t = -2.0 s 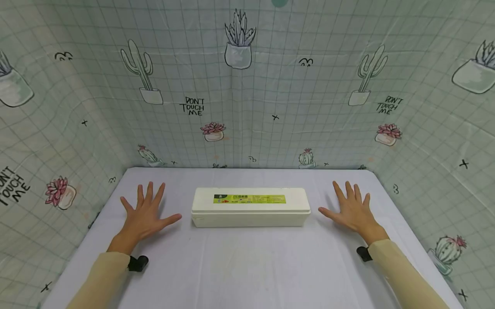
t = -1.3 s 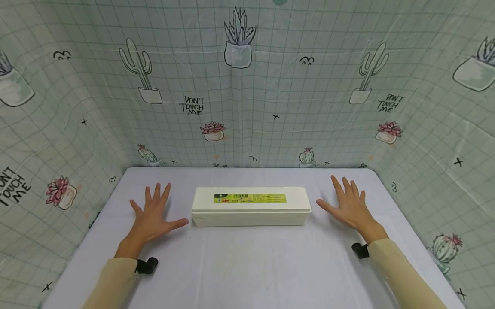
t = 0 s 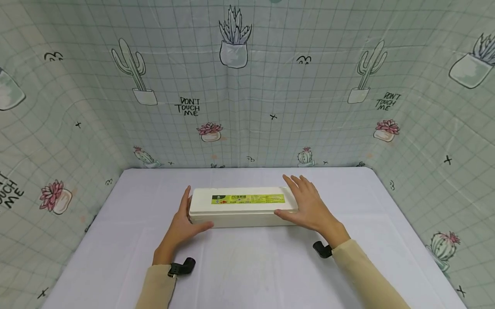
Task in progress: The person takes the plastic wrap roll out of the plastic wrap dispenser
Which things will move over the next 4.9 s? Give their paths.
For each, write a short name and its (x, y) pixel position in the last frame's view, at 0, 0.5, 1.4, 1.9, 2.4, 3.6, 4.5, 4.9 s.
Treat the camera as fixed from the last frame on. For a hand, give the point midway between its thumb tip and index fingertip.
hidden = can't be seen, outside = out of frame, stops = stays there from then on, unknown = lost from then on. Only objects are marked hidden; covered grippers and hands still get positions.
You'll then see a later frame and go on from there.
white dispenser lid with yellow-green label: (248, 199) (248, 199) (248, 199) (247, 201) (247, 201) (256, 195) (268, 187) (272, 184)
right hand: (281, 192) (277, 195) (278, 200) (276, 201) (277, 202) (288, 199) (300, 193) (305, 191)

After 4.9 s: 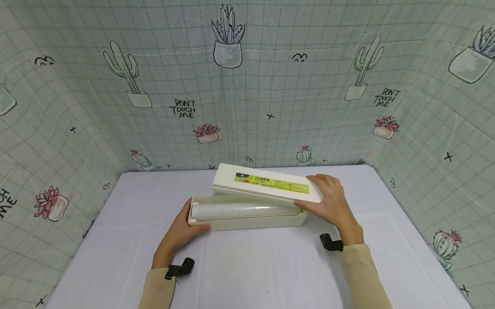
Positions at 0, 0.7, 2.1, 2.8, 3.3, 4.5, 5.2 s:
white dispenser lid with yellow-green label: (270, 185) (281, 178) (305, 174) (313, 177) (318, 180) (331, 184) (333, 185)
right hand: (303, 191) (313, 187) (335, 185) (342, 189) (346, 191) (360, 197) (361, 198)

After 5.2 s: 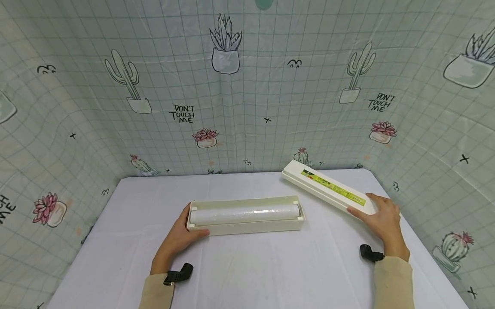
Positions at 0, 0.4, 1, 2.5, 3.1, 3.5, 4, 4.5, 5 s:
white dispenser lid with yellow-green label: (330, 188) (331, 189) (330, 191) (329, 191) (329, 193) (333, 193) (334, 194) (335, 194) (344, 195)
right hand: (358, 201) (358, 202) (356, 202) (354, 204) (355, 205) (359, 206) (361, 205) (363, 206) (372, 208)

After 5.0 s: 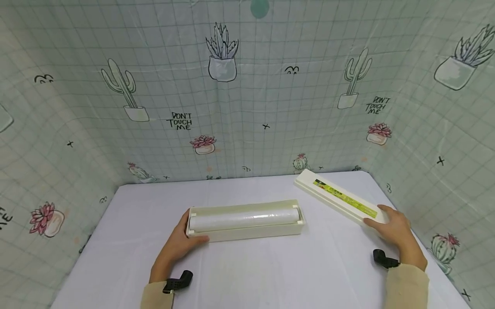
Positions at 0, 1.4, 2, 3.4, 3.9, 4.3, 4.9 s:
white dispenser lid with yellow-green label: (343, 198) (358, 200) (361, 200) (364, 204) stops
right hand: (371, 210) (388, 213) (390, 213) (340, 187) (297, 196) (282, 202) (276, 209)

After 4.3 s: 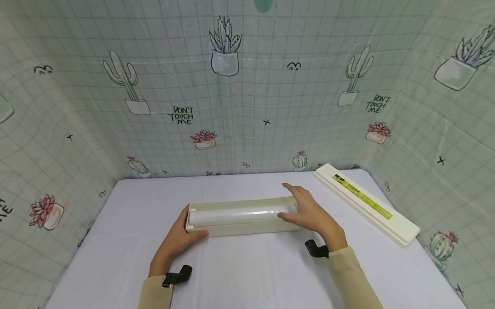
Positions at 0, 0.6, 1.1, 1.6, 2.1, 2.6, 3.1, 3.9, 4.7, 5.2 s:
right hand: (282, 198) (276, 206) (276, 207) (279, 209) (280, 209) (280, 207) (275, 214) (273, 210) (276, 209) (280, 206)

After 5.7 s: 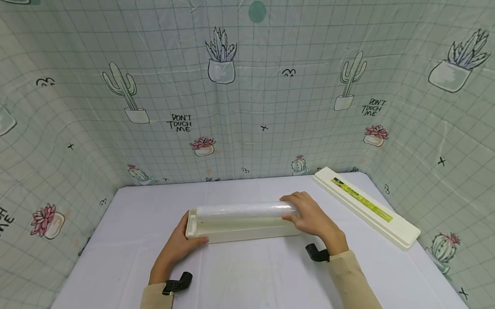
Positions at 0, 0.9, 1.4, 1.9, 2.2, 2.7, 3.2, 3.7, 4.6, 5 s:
plastic wrap roll: (251, 210) (256, 207) (262, 202) (268, 197) (273, 195) (277, 193) (284, 190) (286, 189) (286, 190) (291, 191)
right hand: (282, 208) (287, 205) (293, 202) (299, 200) (304, 199) (309, 198) (315, 197) (317, 197) (317, 198) (322, 199)

